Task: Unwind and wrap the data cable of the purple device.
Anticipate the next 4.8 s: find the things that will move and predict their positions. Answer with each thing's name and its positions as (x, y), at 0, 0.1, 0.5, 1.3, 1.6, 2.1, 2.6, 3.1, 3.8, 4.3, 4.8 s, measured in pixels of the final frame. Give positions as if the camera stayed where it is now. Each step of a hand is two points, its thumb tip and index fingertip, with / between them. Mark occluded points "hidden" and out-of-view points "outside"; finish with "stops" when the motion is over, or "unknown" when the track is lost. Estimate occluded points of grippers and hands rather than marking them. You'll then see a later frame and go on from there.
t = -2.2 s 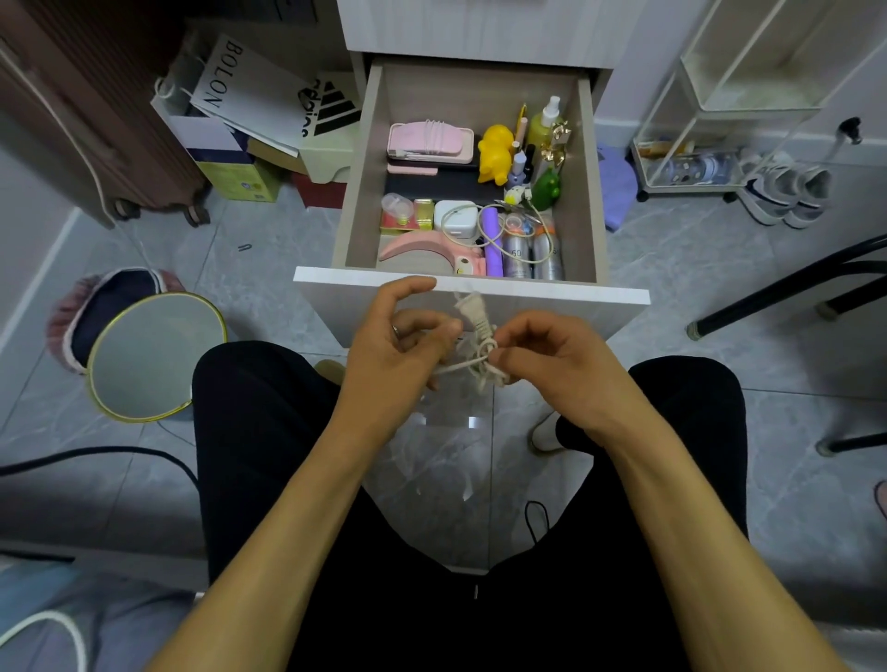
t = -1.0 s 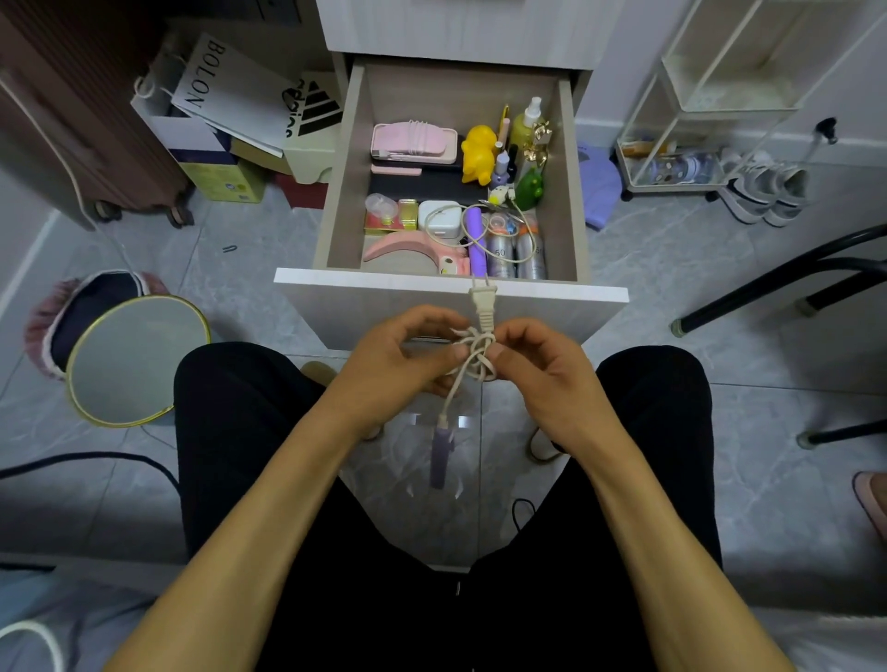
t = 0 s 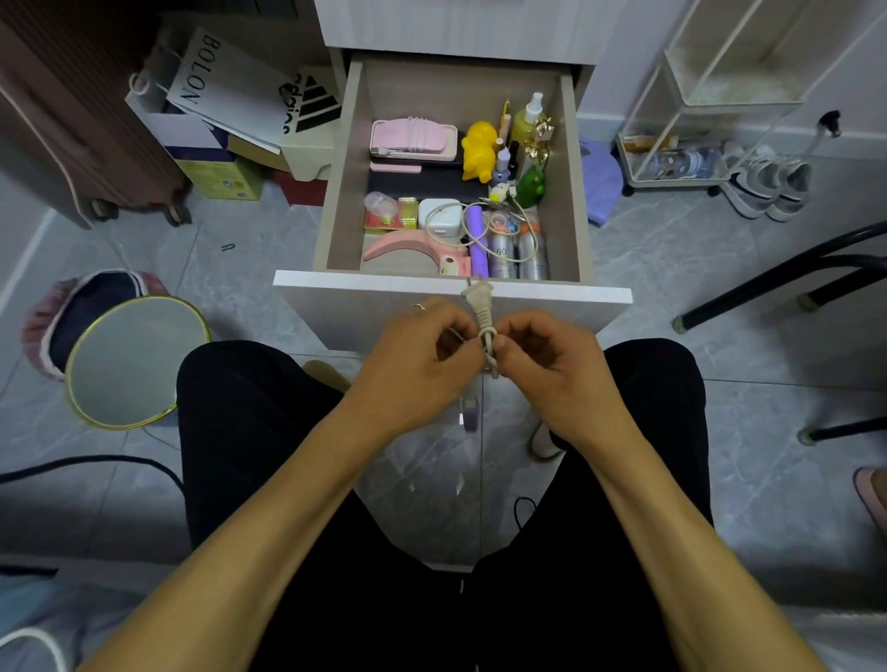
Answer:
purple hair iron with white cord and plug: (486, 344) (489, 346) (503, 358) (494, 382) (495, 383) (507, 412) (498, 383) (500, 390) (495, 407) (499, 397) (494, 413)
left hand: (482, 340)/(480, 346) (488, 338)/(479, 350) (501, 353)/(482, 349) (477, 385)/(457, 380) (491, 374)/(470, 385) (503, 385)/(487, 398) (491, 356)/(493, 363) (483, 360)/(493, 364) (475, 370)/(483, 380) (494, 365)/(481, 379) (484, 382)/(474, 396)
right hand: (493, 336)/(486, 337) (494, 338)/(488, 341) (516, 365)/(523, 369) (507, 377)/(507, 386) (503, 384)/(518, 386) (508, 392)/(527, 391) (503, 373)/(514, 373) (512, 366)/(516, 358) (508, 365)/(493, 376) (515, 352)/(503, 352) (526, 367)/(520, 372)

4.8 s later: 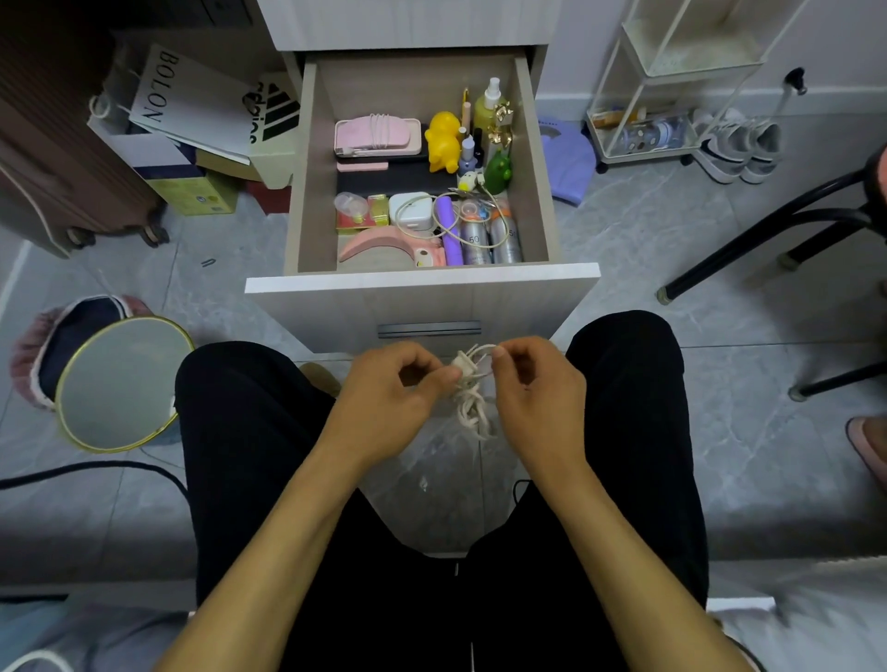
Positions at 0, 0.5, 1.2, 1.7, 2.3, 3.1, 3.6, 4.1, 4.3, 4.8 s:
purple hair iron with white cord and plug: (470, 396) (448, 391) (463, 390) (456, 355) (423, 371) (413, 385) (424, 371) (420, 378) (423, 381) (431, 396)
left hand: (457, 367)/(448, 382) (410, 343)/(422, 353) (424, 394)/(441, 357) (436, 365)/(440, 365) (411, 362)/(421, 346) (412, 351)/(422, 356) (414, 347)/(420, 345) (404, 373)/(398, 361) (406, 382)/(394, 375) (416, 391)/(411, 389)
right hand: (498, 349)/(493, 354) (486, 356)/(476, 364) (469, 366)/(443, 372) (491, 332)/(475, 338) (434, 373)/(425, 362) (431, 351)/(432, 346) (434, 357)/(437, 355) (436, 368)/(436, 359) (435, 372)/(433, 363) (446, 386)/(428, 371)

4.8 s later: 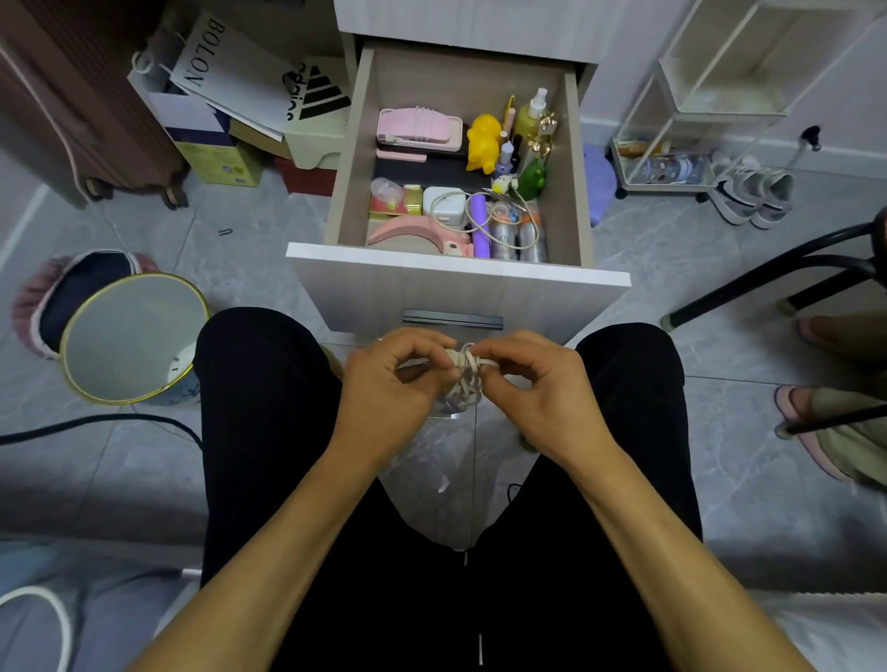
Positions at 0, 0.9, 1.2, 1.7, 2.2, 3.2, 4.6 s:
purple hair iron with white cord and plug: (466, 374) (475, 344) (468, 343) (480, 354) (472, 358) (479, 380) (464, 388)
left hand: (450, 368)/(451, 364) (473, 350)/(474, 339) (459, 342)/(466, 344) (465, 346)/(479, 347) (467, 357)/(469, 356) (474, 367)/(488, 347) (463, 366)/(459, 349)
right hand: (481, 367)/(465, 350) (487, 354)/(483, 338) (480, 354)/(474, 337) (494, 351)/(489, 341) (477, 365)/(487, 363) (483, 347)/(482, 351) (486, 353)/(476, 365)

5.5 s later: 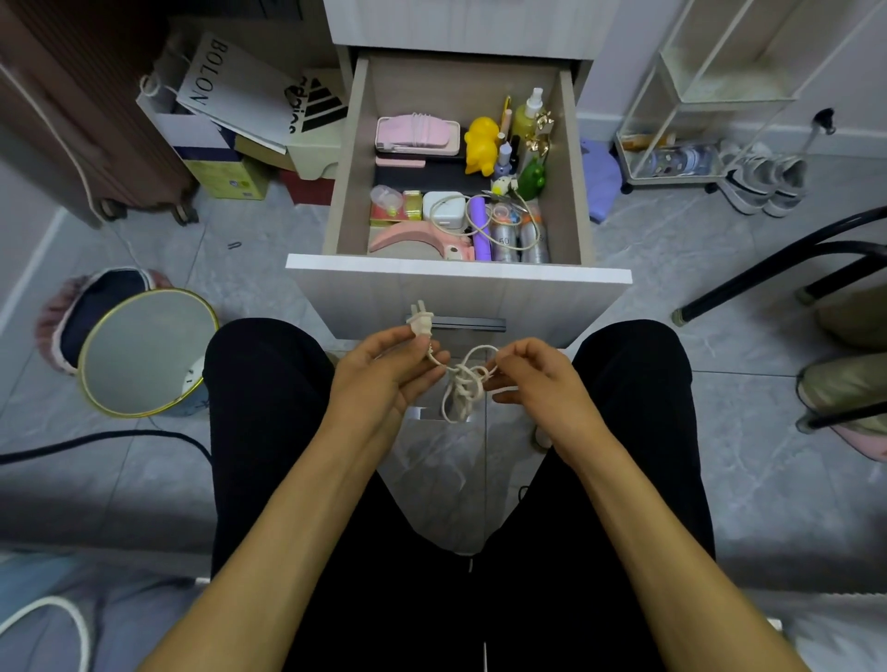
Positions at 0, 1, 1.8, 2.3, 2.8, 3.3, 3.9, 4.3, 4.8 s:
purple hair iron with white cord and plug: (464, 384) (443, 386) (445, 394) (457, 369) (453, 385) (479, 379) (498, 389) (462, 372) (454, 373)
left hand: (426, 339)/(425, 331) (407, 347)/(403, 334) (405, 363)/(393, 354) (428, 355)/(416, 345) (453, 359)/(442, 347) (454, 369)/(466, 350) (473, 367)/(478, 370) (429, 343)/(437, 347) (429, 342)/(436, 348)
right hand: (500, 354)/(491, 362) (462, 370)/(466, 373) (460, 393)/(457, 394) (470, 379)/(485, 376) (460, 374)/(464, 364) (495, 357)/(496, 355) (529, 357)/(531, 355) (521, 340)/(518, 344) (489, 360)/(472, 353)

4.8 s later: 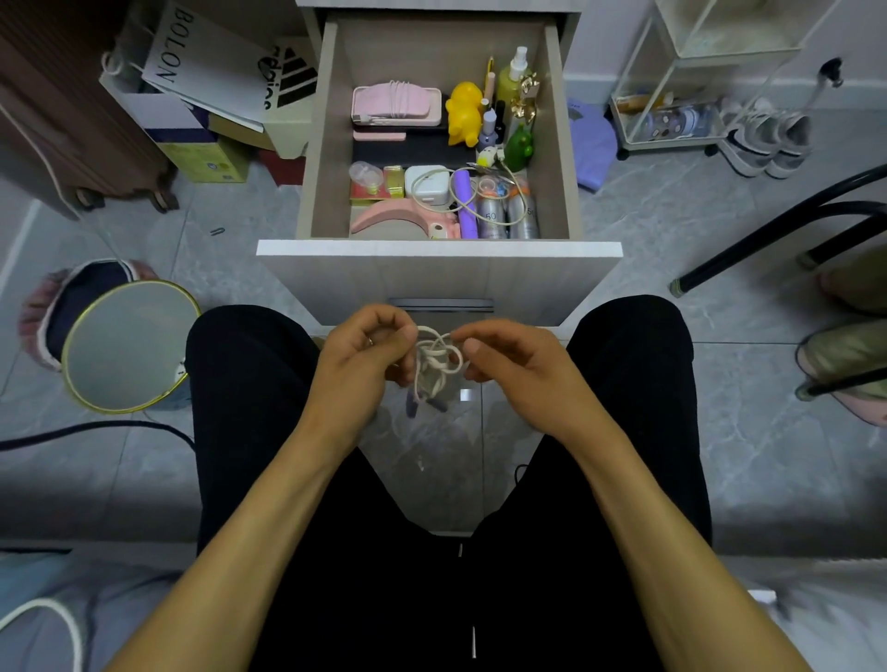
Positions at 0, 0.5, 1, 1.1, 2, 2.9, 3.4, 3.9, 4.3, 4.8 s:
purple hair iron with white cord and plug: (434, 360) (445, 356) (443, 365) (442, 364) (446, 362) (440, 370) (458, 366) (449, 372) (464, 365) (445, 364)
left hand: (406, 329)/(414, 335) (431, 338)/(423, 322) (423, 344)/(430, 340) (414, 340)/(423, 333) (447, 332)/(438, 351) (416, 342)/(435, 352) (442, 363)/(458, 369) (432, 344)/(439, 366) (464, 360)/(464, 372) (428, 326)/(438, 348)
right hand: (470, 345)/(452, 339) (472, 337)/(455, 346) (472, 341)/(458, 352) (474, 336)/(463, 348) (474, 336)/(476, 355) (460, 346)/(461, 360) (465, 331)/(458, 351) (470, 347)/(467, 355) (477, 337)/(475, 360) (463, 358)/(469, 366)

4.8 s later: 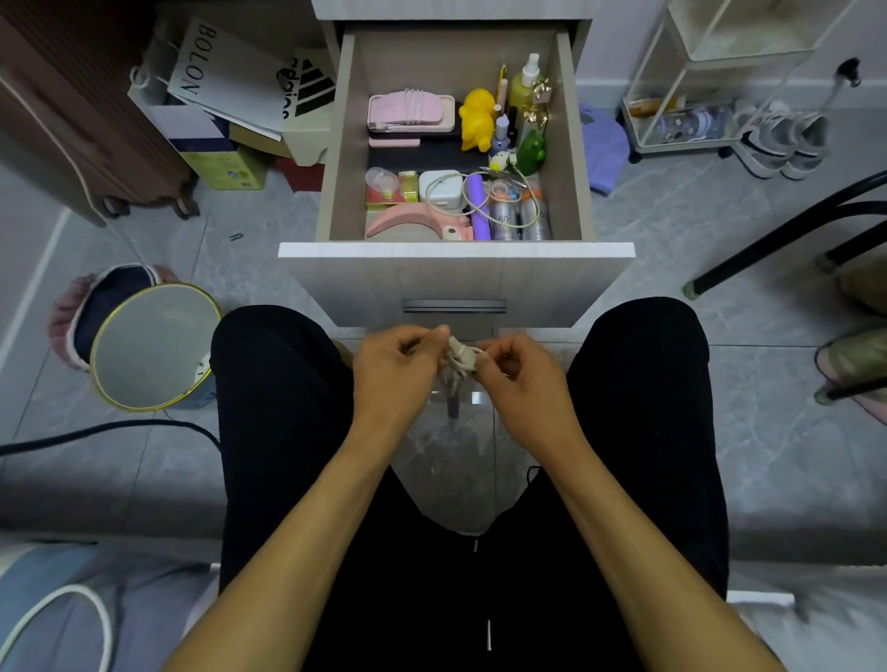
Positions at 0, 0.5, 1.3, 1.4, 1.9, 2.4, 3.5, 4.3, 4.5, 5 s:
purple hair iron with white cord and plug: (460, 362) (476, 359) (470, 349) (470, 350) (474, 364) (477, 382) (481, 378) (486, 348) (493, 348) (501, 356)
left hand: (443, 325)/(454, 346) (473, 322)/(476, 344) (453, 325)/(464, 340) (449, 321)/(458, 337) (456, 325)/(466, 335) (454, 354)/(465, 367) (478, 351)/(477, 363) (437, 322)/(388, 281) (472, 349)/(474, 337) (476, 366)/(478, 340)
right hand: (477, 356)/(483, 364) (495, 356)/(491, 362) (489, 344)/(486, 357) (488, 343)/(487, 356) (499, 345)/(497, 359) (494, 354)/(485, 359) (497, 348)/(494, 360) (524, 335)/(518, 339) (529, 334)/(516, 336) (520, 325)/(519, 329)

